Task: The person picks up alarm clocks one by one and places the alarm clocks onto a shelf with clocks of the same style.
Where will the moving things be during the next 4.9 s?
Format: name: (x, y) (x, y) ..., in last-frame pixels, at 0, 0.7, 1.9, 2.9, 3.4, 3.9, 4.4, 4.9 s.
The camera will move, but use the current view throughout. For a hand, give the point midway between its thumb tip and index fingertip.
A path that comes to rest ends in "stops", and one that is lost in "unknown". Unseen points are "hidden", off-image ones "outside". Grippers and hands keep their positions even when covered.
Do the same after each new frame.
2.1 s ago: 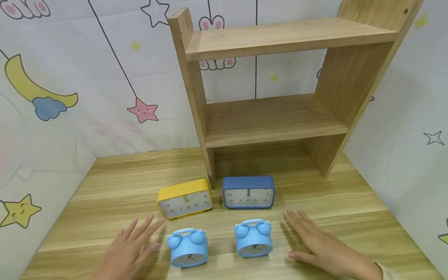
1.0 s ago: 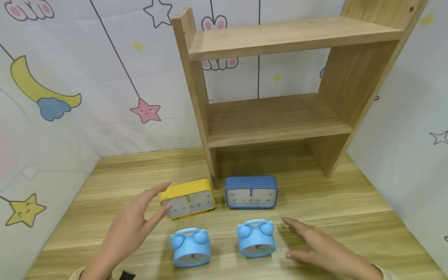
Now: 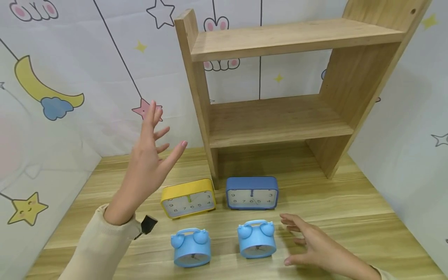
light blue twin-bell alarm clock: (257, 240) (257, 240) (257, 240) (256, 241) (258, 242) (257, 242) (260, 239) (259, 228)
left hand: (168, 124) (189, 84) (189, 74) stops
right hand: (277, 234) (278, 234) (258, 238) (258, 239) (260, 240) (261, 241) (264, 238) (263, 226)

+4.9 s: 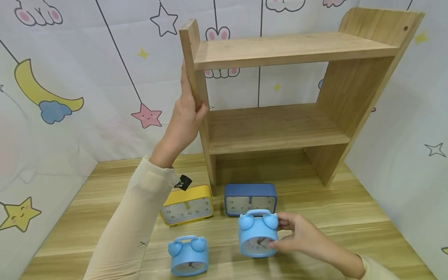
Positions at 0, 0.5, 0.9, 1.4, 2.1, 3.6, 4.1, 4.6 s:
light blue twin-bell alarm clock: (258, 235) (261, 214) (263, 198) (267, 174) (273, 139) (265, 91) (256, 59) (253, 34)
right hand: (262, 232) (266, 210) (269, 198) (273, 175) (282, 139) (275, 84) (269, 52) (264, 28)

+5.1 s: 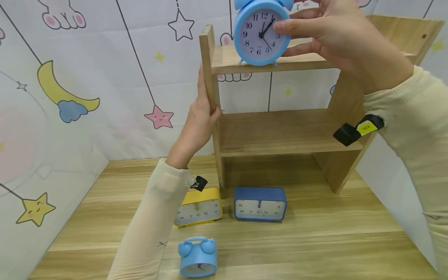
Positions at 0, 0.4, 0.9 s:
right hand: (277, 12) (273, 15) (269, 19)

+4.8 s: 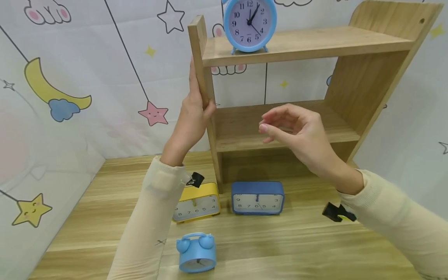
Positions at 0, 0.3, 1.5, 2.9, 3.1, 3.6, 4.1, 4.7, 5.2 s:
light blue twin-bell alarm clock: (197, 254) (197, 254) (197, 254) (197, 254) (197, 254) (197, 253) (199, 253) (206, 251) (214, 250)
right hand: (258, 127) (253, 148) (235, 209) (213, 247) (210, 247) (206, 249) (207, 250) (214, 248) (221, 246)

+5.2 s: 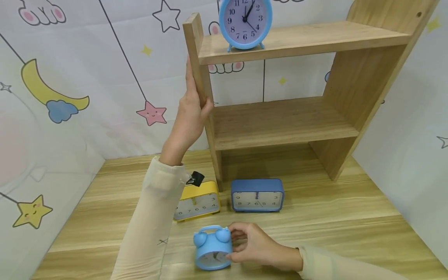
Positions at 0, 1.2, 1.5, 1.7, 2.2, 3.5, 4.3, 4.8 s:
light blue twin-bell alarm clock: (213, 249) (237, 243) (241, 242) (244, 240) (252, 238) (276, 229) (289, 216) (296, 205)
right hand: (221, 245) (244, 240) (248, 238) (251, 237) (259, 235) (283, 225) (297, 214) (304, 203)

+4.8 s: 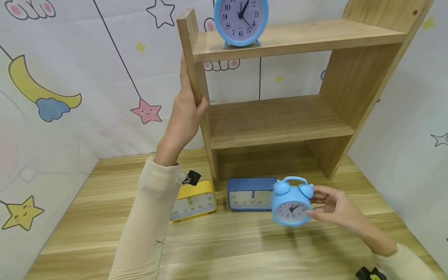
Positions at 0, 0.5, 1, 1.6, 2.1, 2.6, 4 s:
light blue twin-bell alarm clock: (292, 204) (296, 195) (296, 185) (304, 163) (309, 150) (318, 135) (338, 84)
right hand: (300, 202) (306, 194) (306, 185) (315, 163) (319, 149) (329, 137) (352, 84)

